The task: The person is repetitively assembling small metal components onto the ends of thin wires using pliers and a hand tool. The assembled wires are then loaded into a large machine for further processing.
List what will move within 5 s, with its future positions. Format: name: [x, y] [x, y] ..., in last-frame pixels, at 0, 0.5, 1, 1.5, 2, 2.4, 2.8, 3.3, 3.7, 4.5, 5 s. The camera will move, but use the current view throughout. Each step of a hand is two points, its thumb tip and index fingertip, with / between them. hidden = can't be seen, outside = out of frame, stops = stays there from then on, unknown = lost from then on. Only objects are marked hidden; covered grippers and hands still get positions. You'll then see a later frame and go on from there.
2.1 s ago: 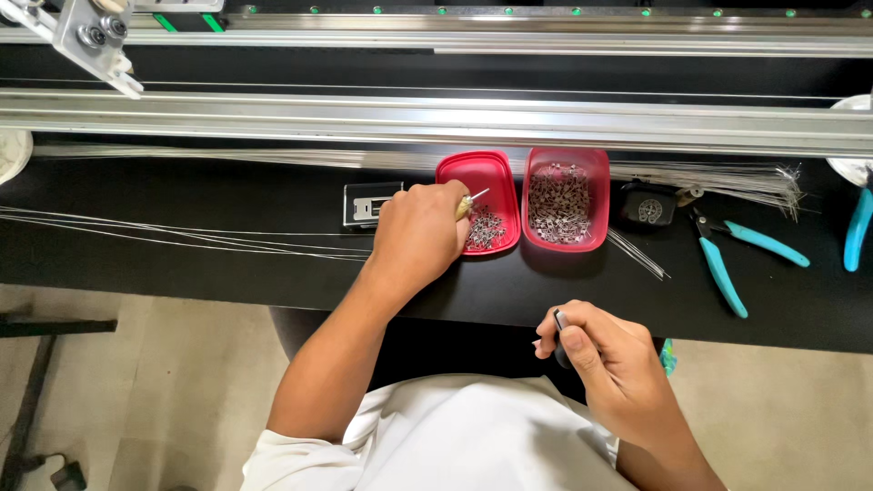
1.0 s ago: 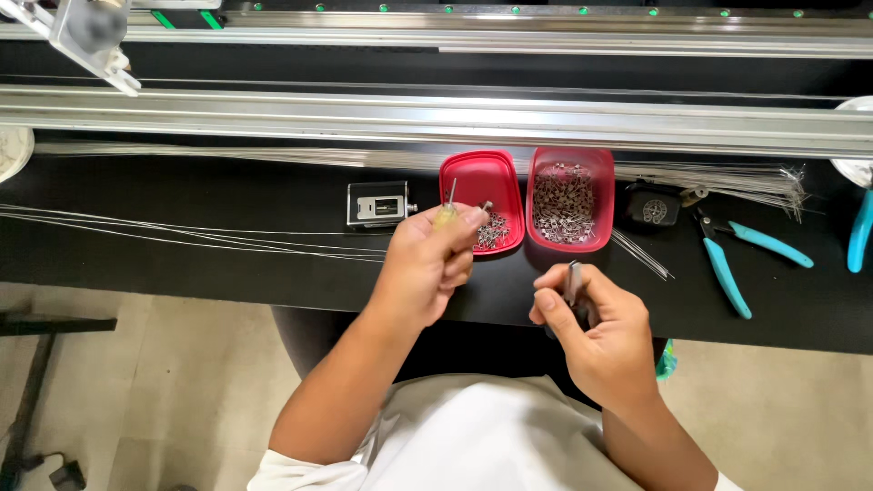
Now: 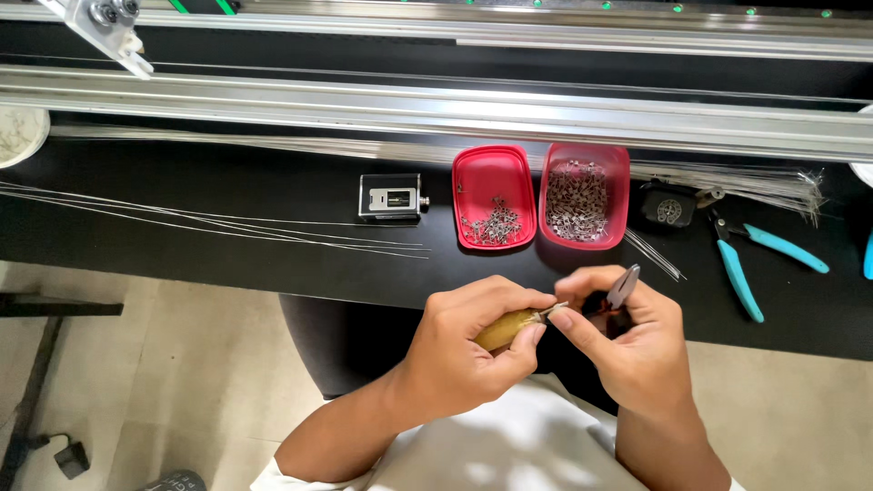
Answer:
yellow-handled coiling tool: [510, 327] [499, 319] [495, 316] [493, 323] [499, 325] [498, 322] [495, 297] [476, 204] [491, 197] [497, 309] [505, 332]
black-handled needle-nose pliers: [614, 303] [550, 306] [547, 311] [538, 317] [540, 315] [548, 307] [594, 305] [605, 314] [596, 315] [598, 301] [614, 306]
small wire coil: [561, 306] [536, 295] [531, 293] [529, 304] [534, 306] [534, 303] [529, 277] hidden hidden hidden hidden
left hand: [533, 327]/[550, 301] [518, 309]/[530, 291] [509, 309]/[520, 292] [516, 317]/[525, 304] [520, 323]/[529, 302] [521, 322]/[534, 304] [522, 291]/[528, 279] [476, 223]/[491, 185] [485, 209]/[477, 209] [554, 305]/[550, 279] [534, 332]/[554, 309]
right hand: [559, 310]/[566, 289] [563, 320]/[543, 299] [555, 325]/[532, 314] [546, 330]/[530, 319] [548, 327]/[533, 334] [557, 318]/[539, 332] [579, 313]/[572, 312] [600, 350]/[572, 303] [594, 349]/[566, 309] [577, 302]/[567, 295] [569, 313]/[568, 306]

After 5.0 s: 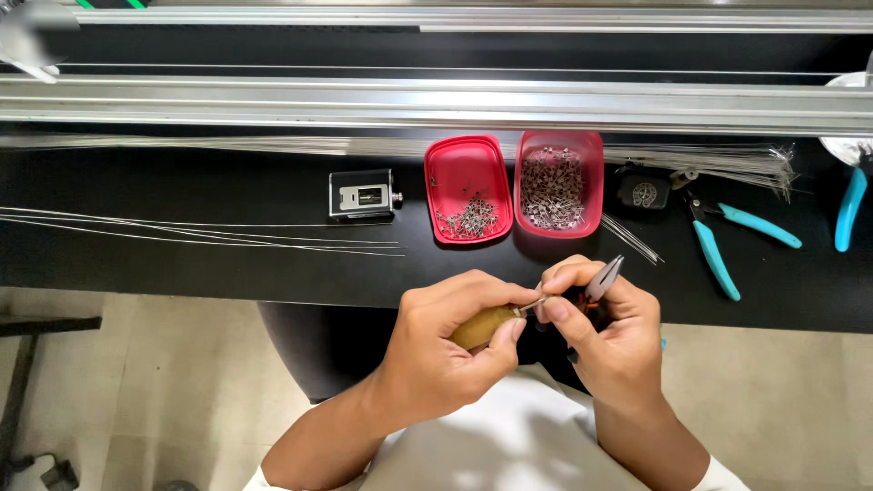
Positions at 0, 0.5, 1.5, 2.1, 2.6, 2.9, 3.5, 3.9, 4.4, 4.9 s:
yellow-handled coiling tool: [487, 325] [478, 310] [476, 308] [480, 310] [486, 309] [478, 307] [493, 216] [461, 181] [484, 278] [488, 330]
black-handled needle-nose pliers: [595, 291] [570, 295] [536, 305] [521, 302] [526, 301] [527, 296] [532, 299] [532, 308] [579, 324] [603, 309]
small wire coil: [542, 299] [518, 284] [513, 282] [510, 290] [519, 292] [513, 288] hidden hidden hidden hidden
small wire coil: hidden hidden hidden hidden hidden hidden hidden hidden [529, 287] [546, 302]
left hand: [516, 323]/[534, 298] [500, 304]/[508, 285] [491, 299]/[501, 278] [497, 302]/[509, 290] [508, 307]/[516, 286] [502, 304]/[511, 284] [508, 216]/[526, 157] [458, 192]/[449, 191] [519, 286]/[522, 295] [518, 327]/[534, 301]
right hand: [551, 300]/[550, 294] [554, 339]/[548, 239] [547, 313]/[513, 297] [530, 317]/[514, 304] [539, 313]/[529, 333] [538, 306]/[519, 316] [536, 314]/[522, 317] [522, 319]/[517, 323] [532, 286]/[540, 284] [561, 304]/[555, 303]

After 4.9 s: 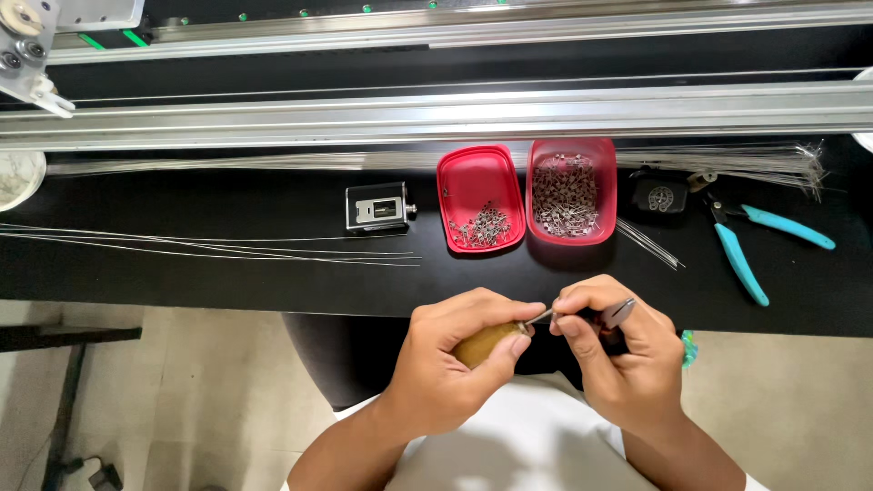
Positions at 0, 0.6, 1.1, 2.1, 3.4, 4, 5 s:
yellow-handled coiling tool: [492, 341] [491, 339] [477, 325] [463, 332] [478, 333] [471, 201] [480, 184]
black-handled needle-nose pliers: [612, 319] [608, 311] [573, 305] [526, 317] [531, 316] [558, 329] [554, 312]
small wire coil: [554, 312] [549, 313] [518, 300] [507, 304] [518, 311] hidden hidden
left hand: [523, 338]/[539, 311] [524, 334]/[534, 311] [503, 316]/[514, 300] [487, 320]/[499, 307] [500, 331]/[510, 309] [471, 209]/[483, 191] [473, 202]/[462, 197]
right hand: [569, 314]/[563, 313] [563, 314]/[556, 307] [547, 338]/[546, 259] [536, 335]/[515, 318] [541, 329]/[525, 340] [567, 333]/[545, 342] [549, 325]/[541, 330]

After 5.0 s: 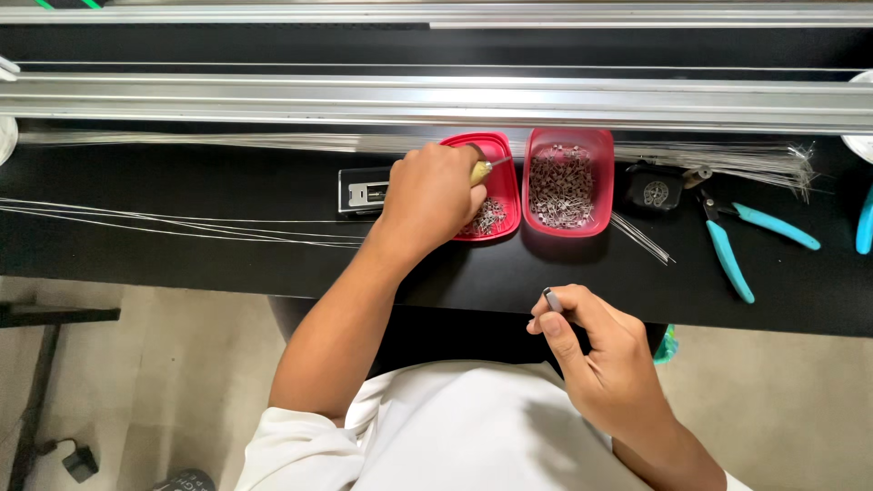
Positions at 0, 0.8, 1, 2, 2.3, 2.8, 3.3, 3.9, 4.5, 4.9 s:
yellow-handled coiling tool: [480, 170] [489, 323] [494, 326] [495, 322] [482, 316] [491, 314] [479, 321] [485, 322] [487, 309] [490, 309]
black-handled needle-nose pliers: [554, 303] [625, 297] [626, 299] [604, 296] [563, 307] [535, 302] [522, 310] [533, 310] [545, 298] [539, 305]
small wire coil: hidden [565, 288] [561, 293] [549, 294] [518, 289] [524, 290] [514, 297] [524, 301] [525, 289] [529, 290]
left hand: [473, 188]/[462, 183] [516, 318]/[536, 283] [522, 323]/[540, 295] [524, 315]/[539, 289] [503, 306]/[515, 285] [503, 307]/[512, 291] [497, 314]/[507, 293] [510, 316]/[522, 300] [514, 303]/[523, 289] [517, 305]/[530, 290]
right hand: [549, 315]/[539, 320] [585, 289]/[574, 281] [586, 295]/[576, 286] [557, 298]/[560, 283] [548, 325]/[542, 293] [543, 318]/[526, 306] [535, 326]/[515, 312] [542, 321]/[535, 343] [556, 307]/[532, 307] [551, 316]/[531, 307]

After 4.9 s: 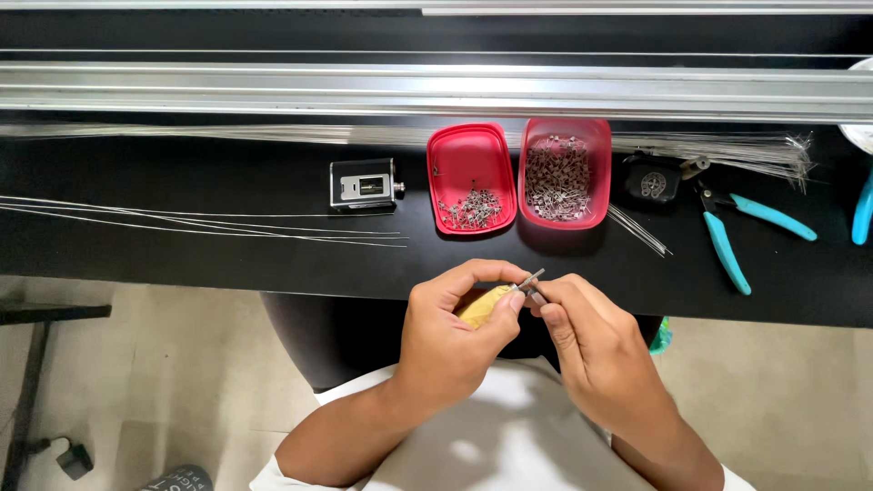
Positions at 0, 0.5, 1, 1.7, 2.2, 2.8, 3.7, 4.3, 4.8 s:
yellow-handled coiling tool: [488, 303] [482, 263] [470, 170] [435, 216] [478, 310] [479, 317] [456, 323] [452, 325] [446, 328]
black-handled needle-nose pliers: [537, 299] [547, 310] [512, 346] [583, 284] [584, 272] [566, 289] [521, 307] [499, 310] [491, 316]
small wire coil: [528, 284] [517, 244] hidden hidden hidden hidden hidden hidden hidden
small wire coil: hidden hidden hidden hidden [529, 279] [522, 294] [497, 293] [489, 300] [479, 307]
left hand: [516, 299]/[528, 284] [505, 260]/[515, 244] [469, 184]/[451, 185] [476, 212]/[475, 209] [521, 300]/[522, 279] [508, 309]/[515, 290] [481, 311]/[493, 293] [477, 318]/[490, 308] [469, 321]/[475, 304]
right hand: [550, 310]/[529, 301] [534, 333]/[526, 313] [521, 369]/[481, 312] [557, 292]/[537, 266] [543, 279]/[538, 271] [536, 327]/[543, 252] [531, 324]/[510, 306] [511, 326]/[493, 312] [499, 328]/[480, 323]

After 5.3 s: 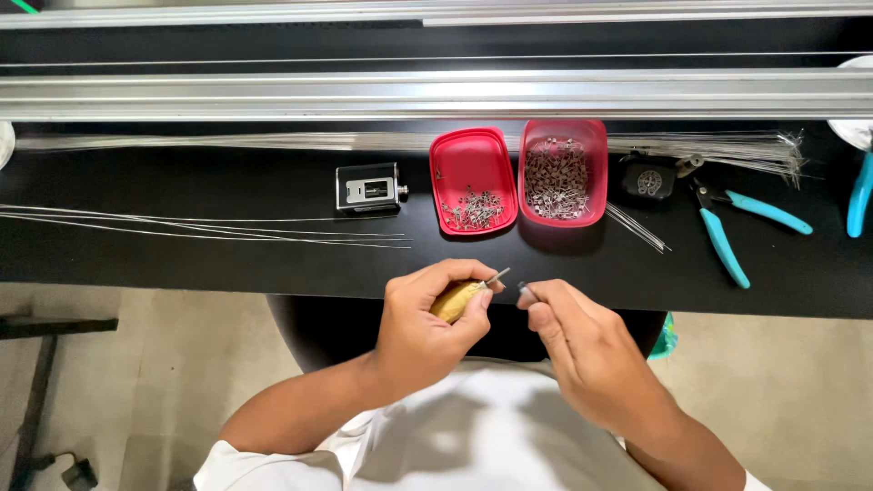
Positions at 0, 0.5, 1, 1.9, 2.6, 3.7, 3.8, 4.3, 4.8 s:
yellow-handled coiling tool: [461, 299] [469, 178] [465, 181] [474, 293] [475, 320] [469, 311] [467, 314] [466, 318] [461, 312]
black-handled needle-nose pliers: [528, 293] [516, 366] [505, 382] [578, 272] [587, 277] [522, 304] [523, 301] stops
small wire coil: hidden hidden hidden [524, 277] [530, 281] [506, 283] [506, 284] [506, 290] [498, 281]
left hand: [484, 295]/[492, 278] [482, 188]/[488, 157] [458, 197]/[448, 196] [515, 278]/[514, 281] [506, 310]/[516, 286] [488, 302]/[496, 280] [486, 307]/[495, 283] [487, 309]/[496, 284] [480, 302]/[486, 282]
right hand: [539, 310]/[523, 306] [527, 380]/[513, 382] [505, 393]/[493, 385] [546, 279]/[530, 269] [545, 282]/[542, 279] [532, 320]/[513, 307] [533, 317]/[513, 302] stops

